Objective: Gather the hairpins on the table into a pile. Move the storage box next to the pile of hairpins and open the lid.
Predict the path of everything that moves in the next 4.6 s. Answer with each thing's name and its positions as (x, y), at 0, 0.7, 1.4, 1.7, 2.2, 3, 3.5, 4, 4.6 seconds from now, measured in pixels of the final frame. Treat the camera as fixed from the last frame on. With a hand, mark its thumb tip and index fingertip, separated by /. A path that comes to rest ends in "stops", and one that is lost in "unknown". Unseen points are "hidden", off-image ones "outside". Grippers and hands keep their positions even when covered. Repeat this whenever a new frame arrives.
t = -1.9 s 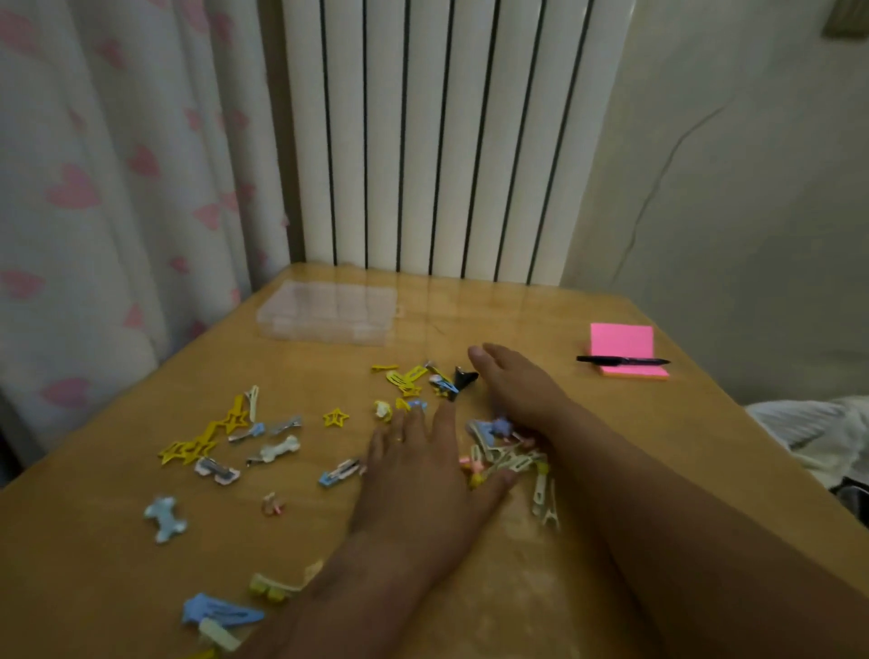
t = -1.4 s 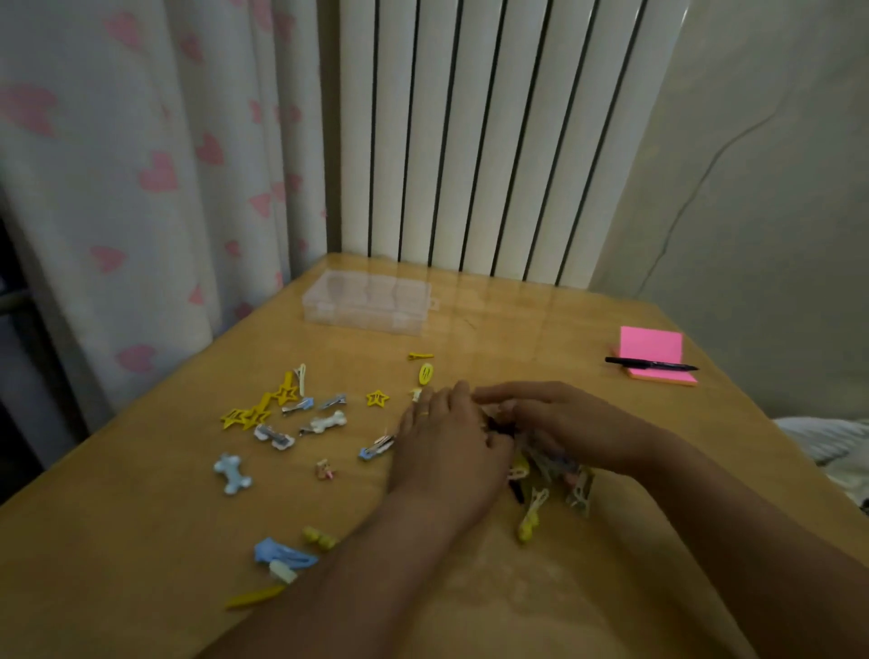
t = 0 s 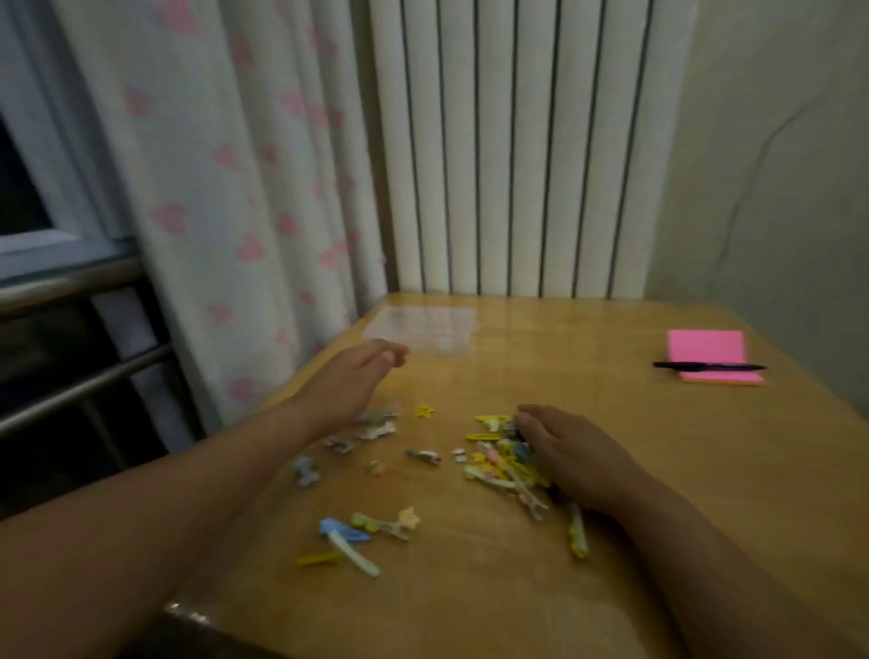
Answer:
pile of colorful hairpins: (500, 459) (450, 460) (427, 472) (431, 479) (420, 479) (452, 472) (497, 452) (492, 458) (485, 471)
long black hair clip: hidden (478, 447) (464, 450) (456, 451) hidden hidden hidden hidden (500, 457)
left hand: (386, 355)/(406, 358) (419, 387)/(437, 388) (445, 515)/(425, 404) (430, 411)/(421, 393) (438, 403)/(465, 412) (487, 529)/(465, 405) (537, 493)/(521, 421) (524, 497)/(519, 427) (373, 316)/(355, 319)
right hand: (523, 421)/(523, 435) (486, 400)/(485, 394) (449, 407)/(454, 401) (451, 554)/(507, 444) (418, 446)/(475, 395) (449, 409)/(443, 435) (500, 397)/(495, 424) (490, 399)/(483, 417) (483, 335)/(495, 331)

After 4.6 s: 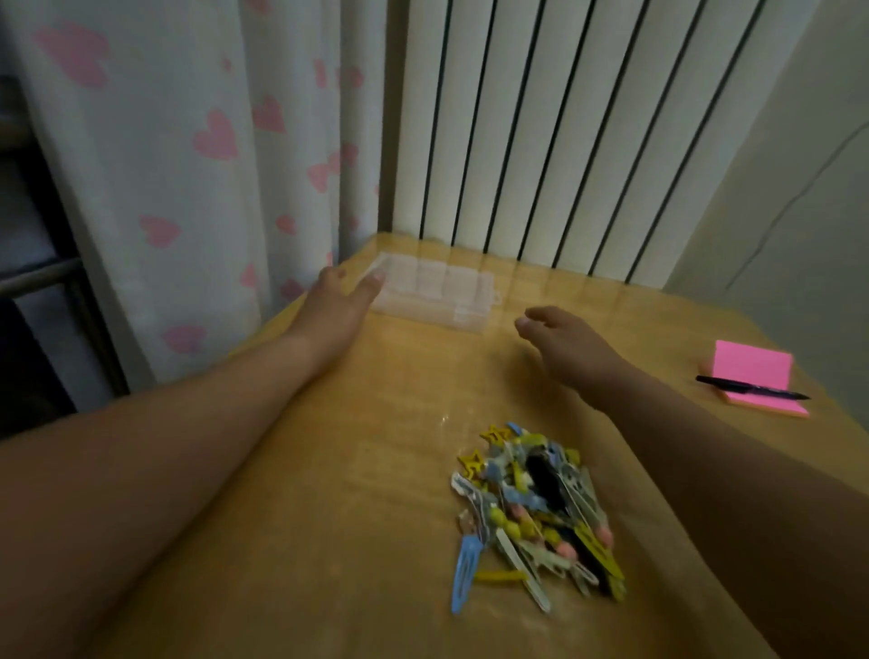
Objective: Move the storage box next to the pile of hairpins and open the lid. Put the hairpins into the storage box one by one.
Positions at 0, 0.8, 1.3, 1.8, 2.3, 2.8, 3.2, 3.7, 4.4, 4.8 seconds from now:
clear plastic storage box: (430, 291) (619, 404) (625, 401) (591, 393) (602, 391) stops
white hairpin with blue ornament: hidden hidden hidden hidden hidden hidden hidden (616, 405) (544, 376) (533, 374)
left hand: (380, 270)/(349, 266) (579, 381)/(538, 370) (625, 425)/(596, 358) (554, 324)/(531, 330) (530, 327)/(509, 312) (502, 383)/(511, 400) (510, 385)/(519, 404) (532, 362)/(516, 377) (538, 373)/(524, 384) (548, 378)/(528, 365)
right hand: (518, 316)/(525, 311) (677, 448)/(718, 415) (661, 447)/(742, 397) (658, 445)/(680, 435) (656, 449)/(687, 431) (603, 437)/(580, 429) (577, 461)/(549, 453) (618, 395)/(613, 401) (533, 365)/(551, 371) (601, 366)/(603, 378)

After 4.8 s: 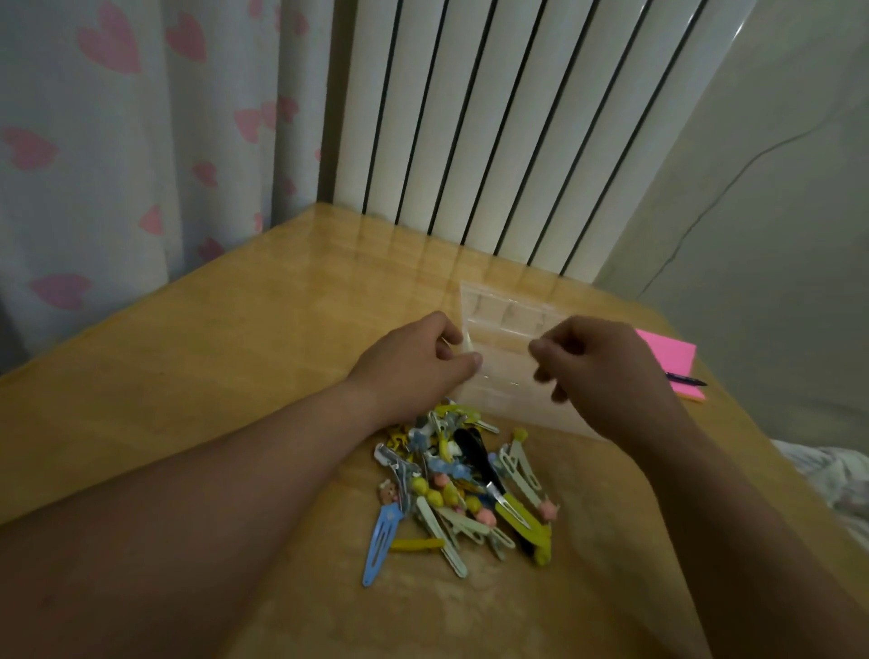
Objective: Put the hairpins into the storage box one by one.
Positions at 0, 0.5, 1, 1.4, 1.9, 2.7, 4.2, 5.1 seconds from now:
pale hairpin with yellow ball: (524, 458) (524, 458) (525, 432) (525, 412) (487, 326) (479, 352) hidden hidden
pale green hairpin: hidden hidden hidden (559, 471) (559, 471) (565, 470) (481, 361) (481, 361)
hairpin with pink star: (528, 486) (528, 486) (528, 486) (528, 486) (528, 486) (528, 486) (528, 486) (557, 357)
left hand: (481, 351)/(461, 340) (470, 357)/(484, 337) (460, 355)/(470, 362) (462, 355)/(470, 361) (467, 358)/(460, 340) (467, 358)/(459, 344) (468, 357)/(473, 351) (467, 356)/(473, 351)
right hand: (531, 340)/(532, 352) (497, 422)/(508, 433) (530, 442)/(529, 428) (532, 415)/(518, 406) (488, 322)/(493, 314) (549, 452)/(549, 448) (538, 338)/(534, 348) (557, 343)/(558, 357)

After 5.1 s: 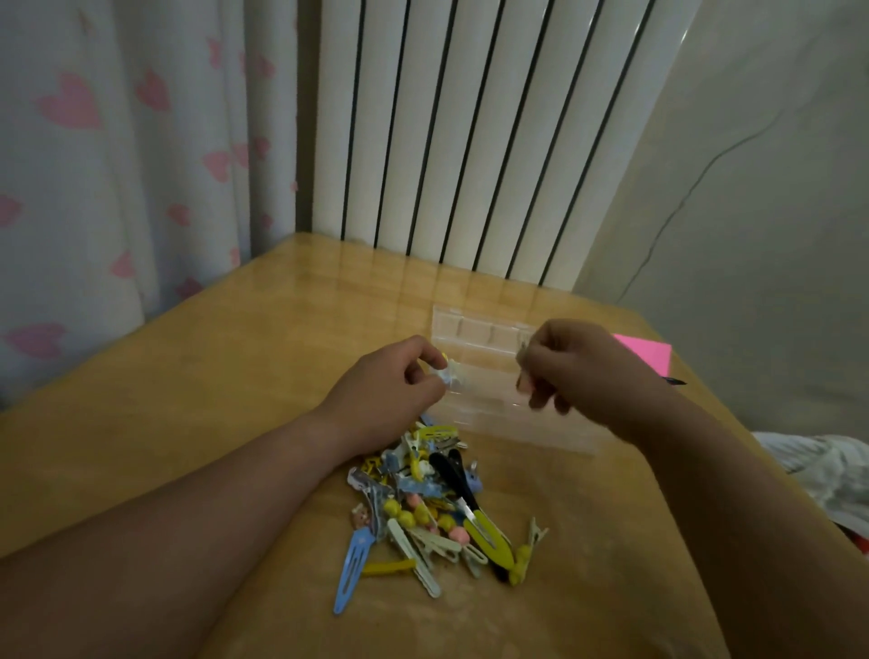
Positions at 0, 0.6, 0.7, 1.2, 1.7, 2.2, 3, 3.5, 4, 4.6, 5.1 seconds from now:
hairpin with pink star: (524, 370) (481, 369) (483, 373) (474, 383) (474, 383) (474, 383) (474, 383) (474, 383) (474, 383) hidden hidden
large yellow snap clip: (489, 539) (489, 539) (489, 539) (489, 539) (487, 538) (504, 481) (487, 383) (492, 389) (492, 389) hidden hidden
hairpin with yellow beads: (525, 553) (525, 553) (525, 553) (525, 553) (525, 553) (525, 553) (525, 553) (525, 553) (533, 532) (486, 366) (481, 376)
right hand: (525, 355)/(526, 369) (479, 360)/(489, 370) (478, 361)/(490, 372) (513, 332)/(509, 345) (468, 491)/(491, 493) (500, 472)/(506, 476) (495, 377)/(499, 387) (526, 449)/(523, 454) (558, 537)/(553, 541) (491, 365)/(505, 376) (504, 336)/(514, 355)

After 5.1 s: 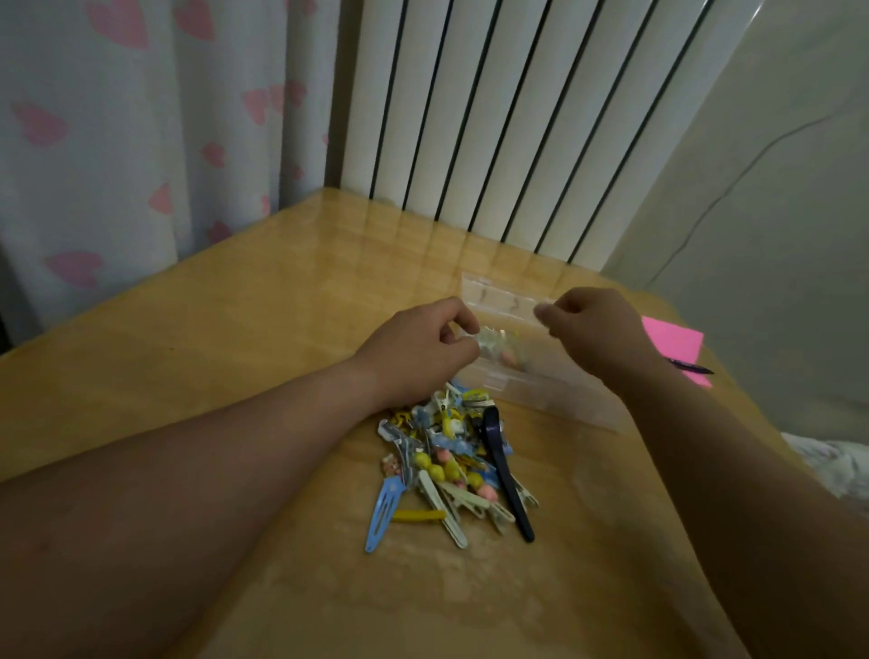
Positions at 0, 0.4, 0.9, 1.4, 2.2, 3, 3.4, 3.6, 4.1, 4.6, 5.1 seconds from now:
long black hair clip: (505, 472) (524, 490) (571, 478) (566, 470) stops
hairpin with blue flower: hidden hidden (498, 445) (503, 435) (507, 338) (507, 338) (507, 338) (507, 338) hidden hidden hidden
light blue hairpin: hidden hidden hidden hidden hidden (490, 405) (571, 307) (545, 331) (532, 355) stops
right hand: (538, 306)/(546, 326) (495, 424)/(498, 416) (524, 415)/(527, 412) (501, 430)/(491, 429) (501, 307)/(527, 331) (484, 402)/(474, 390) (575, 304)/(568, 308) (546, 335)/(545, 342) (554, 309)/(555, 321) (487, 407)/(467, 393) (469, 409)/(462, 396)

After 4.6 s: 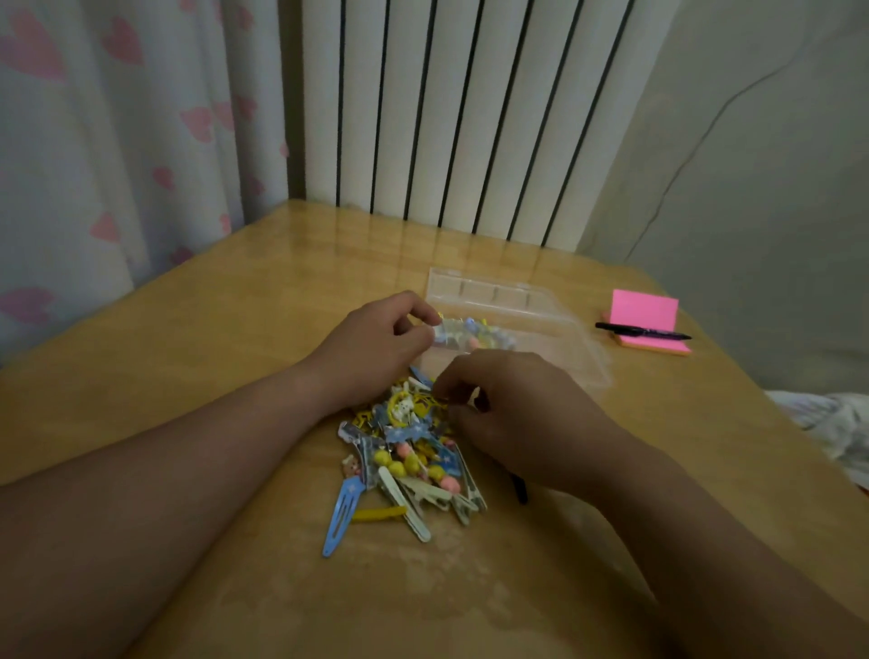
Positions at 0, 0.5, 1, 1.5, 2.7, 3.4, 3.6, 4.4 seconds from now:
small yellow hairpin: hidden (437, 410) (527, 293) (488, 331) (488, 331) hidden hidden hidden
small blue hairpin: hidden hidden hidden hidden (439, 407) (509, 323) (502, 332) (503, 338)
right hand: (450, 397)/(430, 386) (432, 401)/(426, 389) (542, 289)/(537, 294) (519, 296)/(517, 303) (446, 403)/(450, 411) (521, 334)/(528, 334) (507, 328)/(516, 332) (417, 398)/(418, 404)

